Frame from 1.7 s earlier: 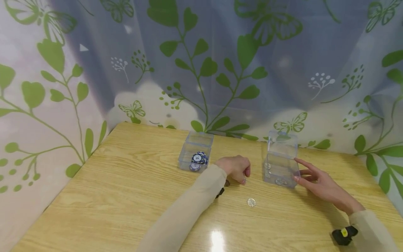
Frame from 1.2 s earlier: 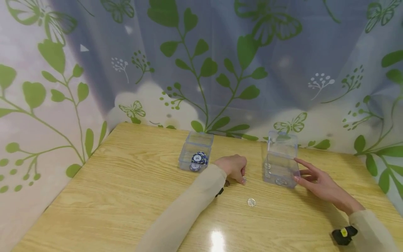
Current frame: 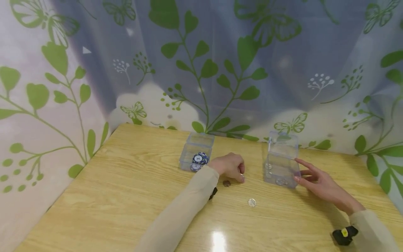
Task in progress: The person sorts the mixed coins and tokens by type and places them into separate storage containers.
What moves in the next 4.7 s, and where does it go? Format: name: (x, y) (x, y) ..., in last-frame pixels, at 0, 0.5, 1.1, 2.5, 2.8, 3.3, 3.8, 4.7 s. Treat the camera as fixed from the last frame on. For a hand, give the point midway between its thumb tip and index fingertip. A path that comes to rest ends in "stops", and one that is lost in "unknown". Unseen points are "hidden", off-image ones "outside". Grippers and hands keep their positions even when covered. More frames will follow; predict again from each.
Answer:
left hand: (241, 175) (239, 175) (239, 175) (243, 173) (240, 174) (247, 180) (249, 173) (248, 171)

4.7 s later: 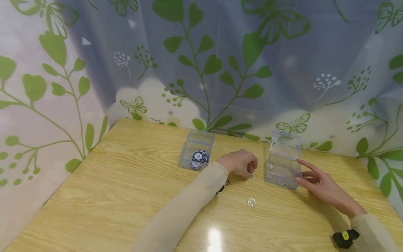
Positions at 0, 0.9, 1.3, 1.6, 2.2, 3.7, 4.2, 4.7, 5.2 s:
silver coin: (250, 176) (246, 179) (245, 178) hidden hidden (259, 177) (259, 177) (243, 183) (243, 182)
left hand: (249, 171) (242, 175) (241, 175) (241, 172) (241, 172) (240, 173) (252, 178) (241, 179) (239, 181)

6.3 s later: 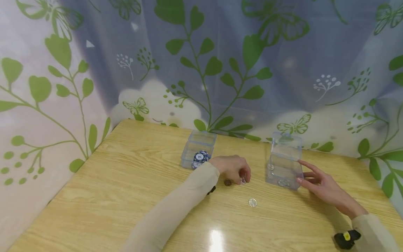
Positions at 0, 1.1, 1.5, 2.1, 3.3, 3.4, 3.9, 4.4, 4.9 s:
silver coin: (243, 182) (241, 180) hidden hidden (237, 175) (238, 175) (238, 175) (244, 175) (242, 175)
left hand: (241, 181) (237, 177) (239, 177) (236, 178) (234, 172) (234, 172) (234, 173) (240, 172) (240, 173)

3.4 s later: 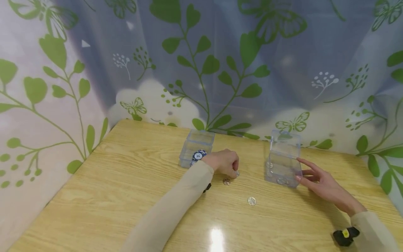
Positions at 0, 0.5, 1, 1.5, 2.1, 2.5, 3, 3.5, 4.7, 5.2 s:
left hand: (233, 171) (233, 172) (238, 171) (239, 172) (238, 173) (238, 173) (236, 173) (234, 172) (233, 170) (210, 165)

